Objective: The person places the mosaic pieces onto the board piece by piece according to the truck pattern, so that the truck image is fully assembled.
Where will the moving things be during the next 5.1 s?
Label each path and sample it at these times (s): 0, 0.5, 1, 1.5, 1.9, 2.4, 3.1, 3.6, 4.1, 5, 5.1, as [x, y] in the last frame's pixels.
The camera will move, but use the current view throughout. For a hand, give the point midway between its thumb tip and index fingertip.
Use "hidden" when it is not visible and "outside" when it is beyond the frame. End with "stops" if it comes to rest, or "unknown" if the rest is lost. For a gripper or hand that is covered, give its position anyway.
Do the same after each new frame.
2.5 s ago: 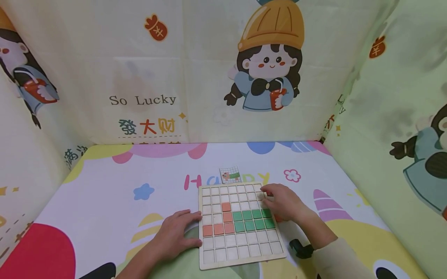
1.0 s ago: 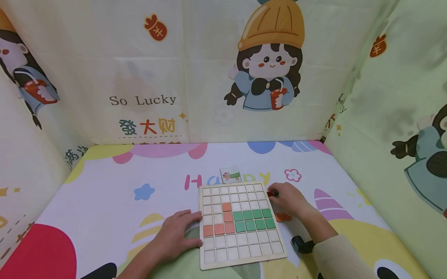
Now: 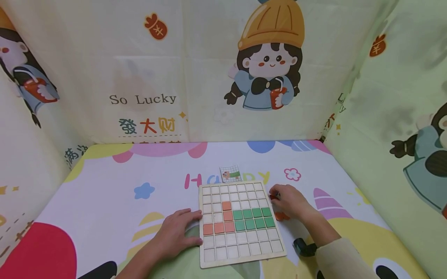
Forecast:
red quarter-circle tile: [273, 196] [274, 198] [275, 200] [274, 201] [275, 200] [274, 199] [250, 204] [233, 208] [220, 211] [210, 217] [210, 217]
right hand: [271, 200] [274, 200] [276, 202] [276, 203] [276, 203] [275, 202] [251, 205] [234, 209] [221, 212] [208, 217] [208, 218]

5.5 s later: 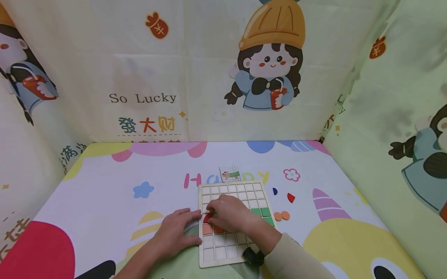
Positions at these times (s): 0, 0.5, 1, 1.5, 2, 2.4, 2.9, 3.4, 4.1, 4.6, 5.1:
right hand: [206, 219] [206, 219] [207, 220] [213, 217] [222, 211] [239, 207] [262, 202] [281, 200] [291, 200] stops

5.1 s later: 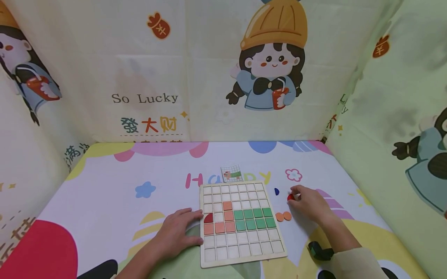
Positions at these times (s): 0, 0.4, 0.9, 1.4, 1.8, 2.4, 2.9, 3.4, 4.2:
red quarter-circle tile: [291, 198] [291, 197] [290, 197] [280, 196] [271, 194] [256, 194] [242, 198] [230, 202] [221, 204]
right hand: [291, 199] [291, 199] [289, 199] [279, 197] [270, 195] [255, 194] [239, 198] [227, 202] [217, 205]

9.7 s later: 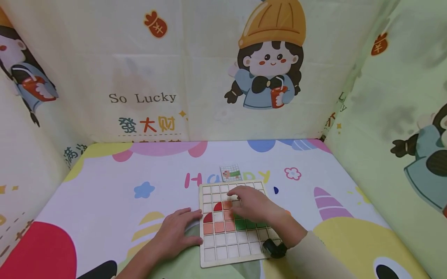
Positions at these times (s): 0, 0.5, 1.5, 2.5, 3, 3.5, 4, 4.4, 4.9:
blue semicircle tile: [276, 190] [276, 190] [276, 190] [275, 192] [273, 194] [273, 194] [272, 194] [268, 195] [255, 200]
right hand: [230, 204] [260, 195] [276, 192] [275, 194] [275, 194] [274, 195] [274, 195] [270, 196] [255, 202]

